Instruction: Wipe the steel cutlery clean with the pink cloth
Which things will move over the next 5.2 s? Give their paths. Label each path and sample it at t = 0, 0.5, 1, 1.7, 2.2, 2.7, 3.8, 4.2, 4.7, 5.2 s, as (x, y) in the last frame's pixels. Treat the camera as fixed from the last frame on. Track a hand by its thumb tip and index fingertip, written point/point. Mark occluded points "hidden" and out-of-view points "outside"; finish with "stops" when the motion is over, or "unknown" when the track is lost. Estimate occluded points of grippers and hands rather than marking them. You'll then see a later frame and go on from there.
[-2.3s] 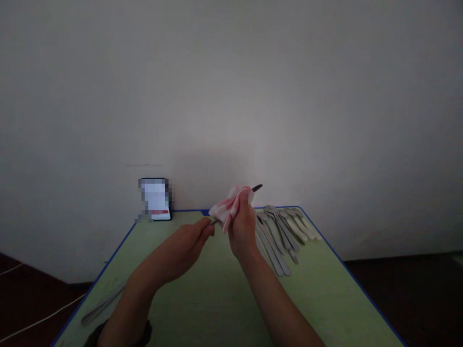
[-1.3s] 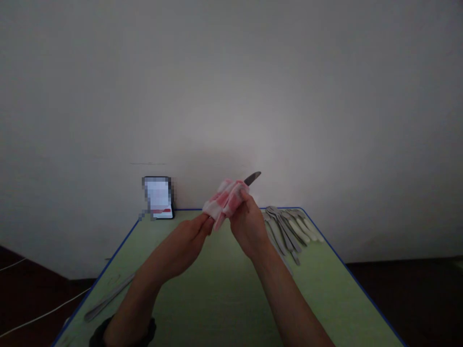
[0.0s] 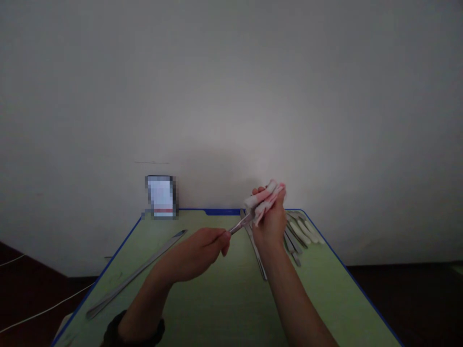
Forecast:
pink and white cloth: (265, 200) (257, 198) (231, 206) (233, 205) (249, 201) (254, 202) (239, 206) (242, 209) (243, 209) (267, 200)
steel table knife: (246, 219) (243, 217) (233, 209) (233, 213) (246, 210) (244, 215) (239, 209) (244, 207) (246, 208) (254, 212)
left hand: (232, 233)/(223, 255) (231, 228)/(219, 250) (229, 226)/(221, 246) (223, 225)/(207, 244) (230, 230)/(223, 238) (231, 233)/(218, 253) (234, 229)/(225, 244) (233, 231)/(222, 245) (234, 227)/(224, 246) (226, 230)/(213, 249)
right hand: (285, 185)/(270, 184) (276, 182)/(258, 180) (249, 189)/(229, 191) (253, 189)/(228, 194) (264, 187)/(245, 188) (270, 185)/(248, 192) (253, 190)/(236, 202) (259, 189)/(241, 201) (261, 190)/(243, 201) (284, 182)/(267, 189)

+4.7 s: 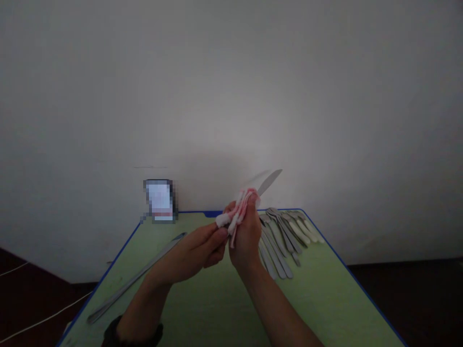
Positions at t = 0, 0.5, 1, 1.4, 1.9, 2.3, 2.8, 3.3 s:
pink and white cloth: (238, 211) (262, 201) (237, 212) (243, 209) (234, 212) (235, 212) (248, 203) (230, 209)
steel table knife: (242, 210) (248, 214) (247, 205) (247, 212) (246, 206) (247, 205) (252, 208) (241, 204)
left hand: (229, 229)/(220, 249) (220, 234)/(208, 252) (231, 226)/(223, 247) (228, 227)/(220, 254) (231, 226)/(215, 254) (229, 226)/(212, 254) (232, 238)/(218, 251) (231, 229)/(226, 253)
right hand: (255, 192)/(238, 203) (278, 183)/(262, 191) (254, 191)/(234, 202) (263, 190)/(244, 199) (251, 194)/(234, 197) (252, 193)/(234, 196) (260, 188)/(250, 191) (238, 194)/(233, 199)

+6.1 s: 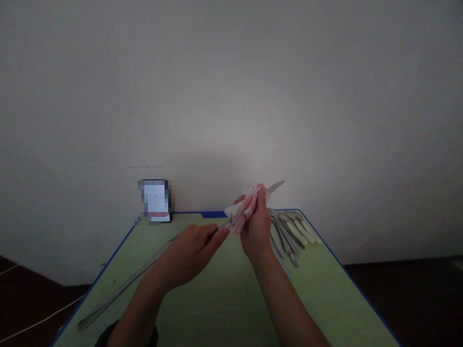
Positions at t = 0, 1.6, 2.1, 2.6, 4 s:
steel table knife: (244, 211) (243, 210) (248, 206) (252, 206) (253, 209)
right hand: (262, 185)/(246, 195) (254, 190)/(234, 203) (255, 191)/(235, 202) (256, 193)/(235, 201) (269, 187)/(246, 199)

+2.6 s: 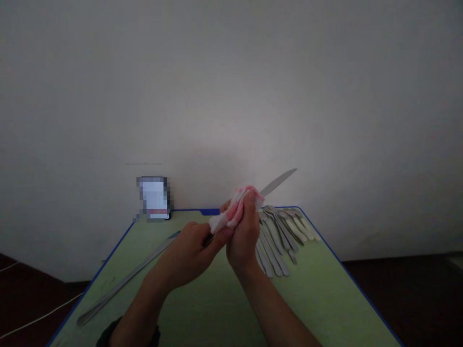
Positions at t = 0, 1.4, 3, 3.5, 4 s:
pink and white cloth: (236, 208) (249, 202) (229, 207) (261, 200) (251, 201)
steel table knife: (250, 204) (251, 208) (240, 203) (244, 216) (239, 215)
right hand: (254, 192)/(233, 199) (267, 185)/(244, 198) (243, 189)/(225, 200) (283, 178)/(267, 186) (266, 183)/(249, 193)

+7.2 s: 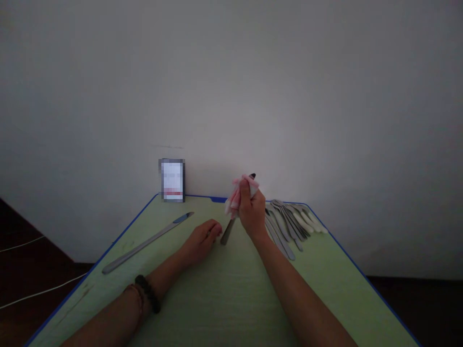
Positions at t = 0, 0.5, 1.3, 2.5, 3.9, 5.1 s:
pink and white cloth: (239, 195) (229, 222) (218, 242) (222, 259) stops
steel table knife: (237, 209) (239, 206) (197, 203) (234, 232) (255, 230) (253, 229)
left hand: (221, 225)/(219, 237) (210, 194)/(212, 200) (164, 157)/(174, 171) (223, 181)/(226, 190) (256, 229)/(252, 212) (255, 229)/(252, 214)
right hand: (245, 179)/(235, 178) (229, 210)/(221, 210) (210, 234)/(209, 233) (263, 262)/(253, 242) (273, 255)/(265, 236) (270, 254)/(267, 235)

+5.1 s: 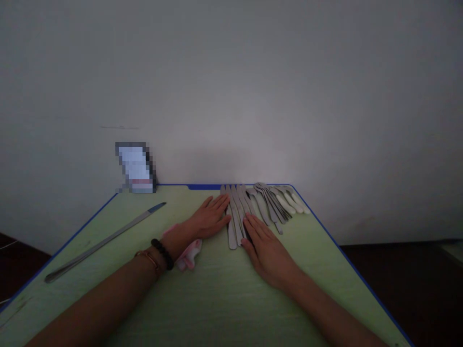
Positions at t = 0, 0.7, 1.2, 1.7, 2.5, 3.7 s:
pink and white cloth: (187, 254) (187, 254) (189, 223) (180, 231) (189, 220) (188, 219)
steel table knife: (110, 239) (110, 239) (110, 239) (125, 238) (155, 232) (179, 213)
left hand: (230, 215)/(230, 199) (155, 203)/(161, 200) (148, 223)/(159, 219) (135, 233)/(146, 220) (140, 236)/(152, 230) (188, 233)/(183, 216)
right hand: (243, 241)/(242, 220) (172, 273)/(153, 243) (190, 231)/(188, 228) (191, 240)/(173, 221) (188, 227)/(186, 226) (195, 212)/(192, 219)

